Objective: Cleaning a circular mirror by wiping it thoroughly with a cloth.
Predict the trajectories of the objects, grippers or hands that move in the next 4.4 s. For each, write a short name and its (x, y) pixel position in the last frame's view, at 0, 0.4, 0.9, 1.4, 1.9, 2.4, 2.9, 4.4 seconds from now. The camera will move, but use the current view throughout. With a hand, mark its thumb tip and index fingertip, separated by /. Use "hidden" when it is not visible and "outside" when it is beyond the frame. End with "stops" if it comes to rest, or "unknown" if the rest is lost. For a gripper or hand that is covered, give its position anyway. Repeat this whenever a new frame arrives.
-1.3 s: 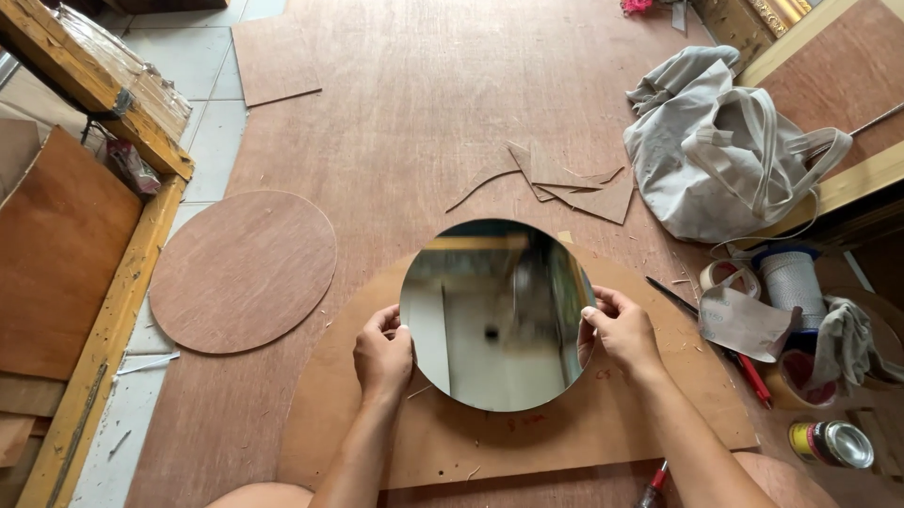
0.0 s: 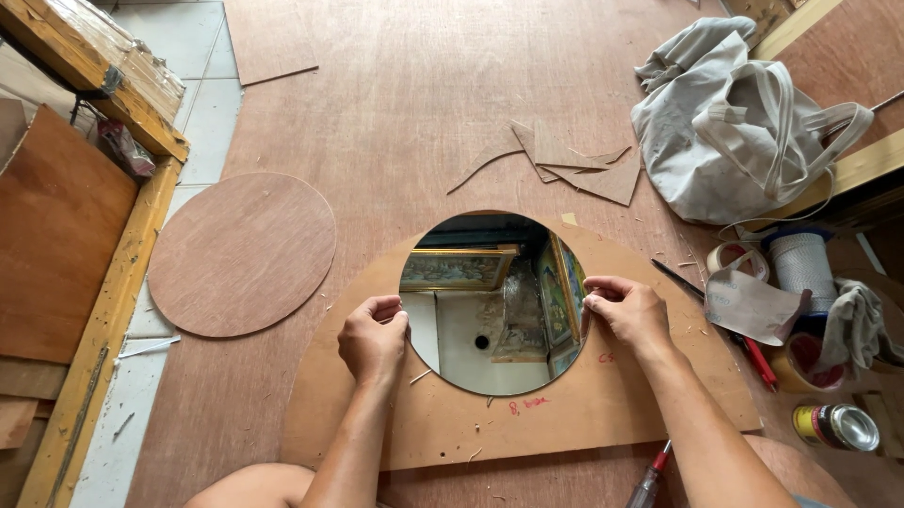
thin brown ring: hidden hidden (888, 322) (888, 322) (888, 322) (888, 322) (888, 322) (899, 381)
left hand: (401, 320)/(398, 301) (401, 320)/(397, 301) (394, 311)/(389, 297) (396, 363)/(373, 332) (434, 435)/(405, 385) (462, 431)/(461, 394) (829, 468)/(870, 415) (798, 346)/(776, 344)
right hand: (589, 302)/(588, 282) (588, 301)/(587, 282) (586, 301)/(584, 278) (638, 370)/(635, 344) (652, 466)/(645, 443) (652, 458)/(639, 439) (846, 353)/(832, 334) (875, 486)/(877, 449)

